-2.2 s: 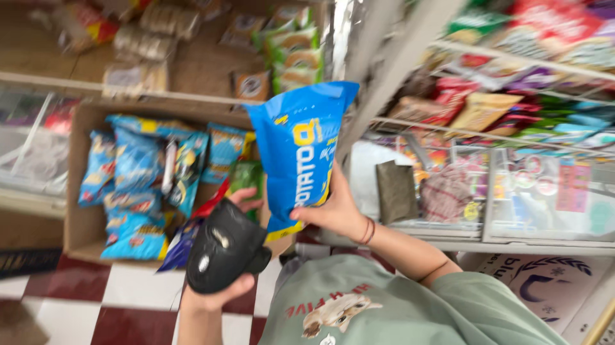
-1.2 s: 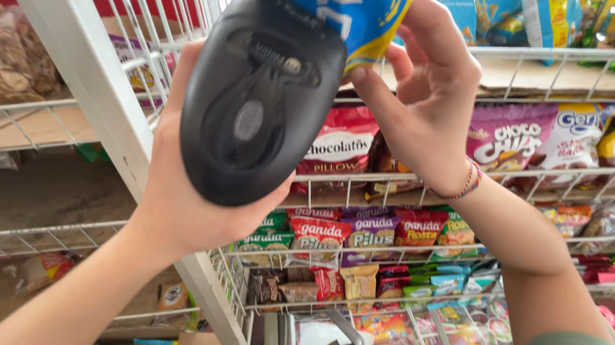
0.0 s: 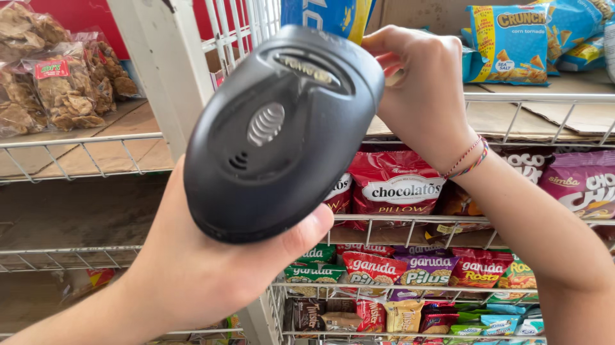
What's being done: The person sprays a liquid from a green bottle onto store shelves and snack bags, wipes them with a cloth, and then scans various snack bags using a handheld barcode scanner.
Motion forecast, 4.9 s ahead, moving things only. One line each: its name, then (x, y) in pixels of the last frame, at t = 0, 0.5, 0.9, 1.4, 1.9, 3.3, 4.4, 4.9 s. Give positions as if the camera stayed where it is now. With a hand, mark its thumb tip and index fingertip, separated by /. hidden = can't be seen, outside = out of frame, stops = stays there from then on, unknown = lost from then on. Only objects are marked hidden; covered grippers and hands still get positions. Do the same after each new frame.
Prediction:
black handheld barcode scanner: (283, 134) (292, 151) (287, 154) (217, 303) outside outside outside outside
tall blue Potato Q bag: (327, 19) (315, 31) (304, 32) (304, 32) hidden hidden hidden hidden
left hand: (321, 218)/(315, 169) (324, 234)/(317, 200) (321, 237)/(312, 205) outside/(251, 297) outside outside outside outside
right hand: (352, 65)/(365, 49) (349, 80)/(341, 55) (337, 86)/(340, 66) (363, 115)/(372, 103) outside (183, 340)/(188, 338) outside outside/(276, 342)

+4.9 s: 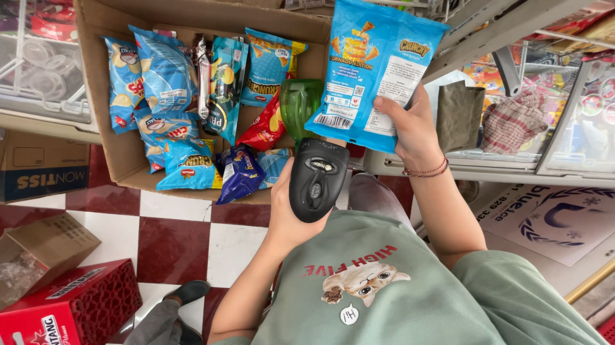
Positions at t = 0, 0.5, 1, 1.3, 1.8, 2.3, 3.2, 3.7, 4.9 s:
black handheld barcode scanner: (318, 178) (288, 210) (452, 155) outside hidden hidden hidden hidden (305, 170)
light blue Crunch corn snack bag: (377, 75) (339, 144) (570, 125) outside hidden hidden hidden hidden hidden
left hand: (329, 198)/(325, 172) (332, 222)/(309, 151) (477, 206)/(480, 132) outside unknown
right hand: (377, 99)/(382, 73) (407, 155)/(359, 129) (588, 158)/(555, 112) outside unknown

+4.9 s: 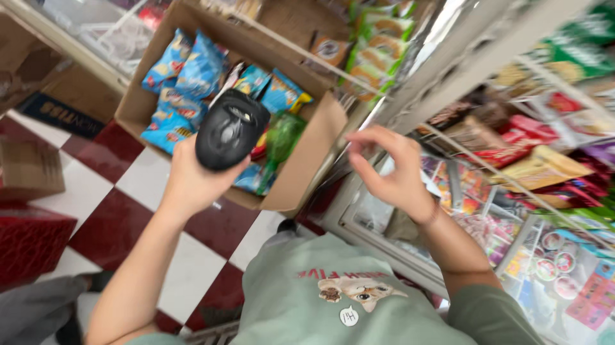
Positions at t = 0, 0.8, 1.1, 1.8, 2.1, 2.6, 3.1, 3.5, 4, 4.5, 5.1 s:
black handheld barcode scanner: (232, 129) (189, 94) (180, 73) (175, 58) (189, 74) (233, 122) (258, 143) (281, 239) (291, 255) (348, 237) outside
teal Prime chips pouch: (253, 81) (254, 89) (246, 84) (231, 80) (218, 114) (273, 128) (327, 174) (365, 223) (366, 245) (463, 255) hidden
left hand: (245, 160)/(238, 141) (200, 102)/(203, 103) (190, 83)/(195, 85) (183, 72)/(189, 69) (188, 104)/(194, 94) (221, 153)/(245, 127) (254, 174)/(270, 141) (264, 252)/(288, 232) (273, 275)/(315, 245) (330, 255)/(374, 231) outside
right hand: (357, 155)/(353, 137) (245, 107)/(255, 112) (244, 98)/(251, 104) (224, 103)/(240, 90) (226, 127)/(233, 98) (296, 143)/(303, 127) (322, 197)/(312, 179) (349, 236)/(348, 208) (358, 278)/(374, 257) (372, 263)/(434, 248) unknown

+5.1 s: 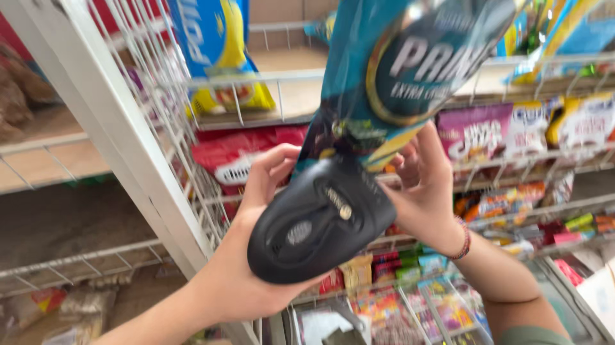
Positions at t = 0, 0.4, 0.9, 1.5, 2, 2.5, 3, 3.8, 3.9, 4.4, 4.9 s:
black handheld barcode scanner: (321, 220) (306, 35) (307, 28) (305, 60) (298, 34) (293, 53) (292, 188) outside outside outside outside
teal Prime chips pouch: (404, 77) outside outside outside outside outside (263, 103) stops
left hand: (329, 274)/(338, 215) (326, 111)/(317, 12) (324, 97)/(305, 5) (316, 100)/(261, 28) (315, 77)/(279, 24) (309, 94)/(267, 38) (305, 231)/(304, 197) outside outside outside outside
right hand: (357, 179)/(393, 113) (343, 34)/outside (325, 38)/outside (327, 68)/outside (334, 59)/outside (330, 74)/outside (366, 118)/(385, 44) outside outside outside outside

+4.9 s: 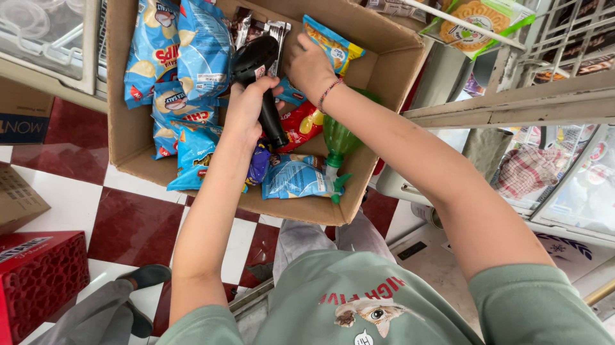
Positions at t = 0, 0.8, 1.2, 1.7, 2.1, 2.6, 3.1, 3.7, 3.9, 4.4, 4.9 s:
black handheld barcode scanner: (256, 63) (313, 100) (431, 253) (532, 310) (571, 284) outside outside outside outside hidden hidden
light blue Crunch corn snack bag: (325, 53) (440, 127) (522, 214) (612, 268) outside outside outside outside hidden hidden hidden
left hand: (272, 79)/(271, 76) (320, 151)/(331, 100) (413, 278)/(461, 246) (504, 330)/(556, 282) (561, 303)/(582, 280) outside outside outside unknown
right hand: (298, 71)/(294, 64) (411, 161)/(451, 99) (474, 189)/(462, 176) (515, 261)/(512, 231) outside/(613, 256) outside outside outside unknown

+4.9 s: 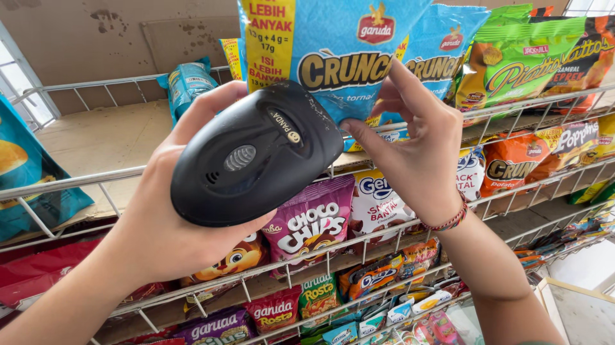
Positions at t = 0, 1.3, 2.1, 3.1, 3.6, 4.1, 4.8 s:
black handheld barcode scanner: (258, 155) (281, 151) outside outside outside outside outside
light blue Crunch corn snack bag: (327, 58) (296, 62) hidden hidden hidden hidden hidden
left hand: (272, 213)/(278, 160) (280, 212)/(292, 160) outside outside outside outside outside
right hand: (348, 126)/(388, 58) (341, 126)/(371, 73) (422, 256)/(434, 220) outside outside outside outside

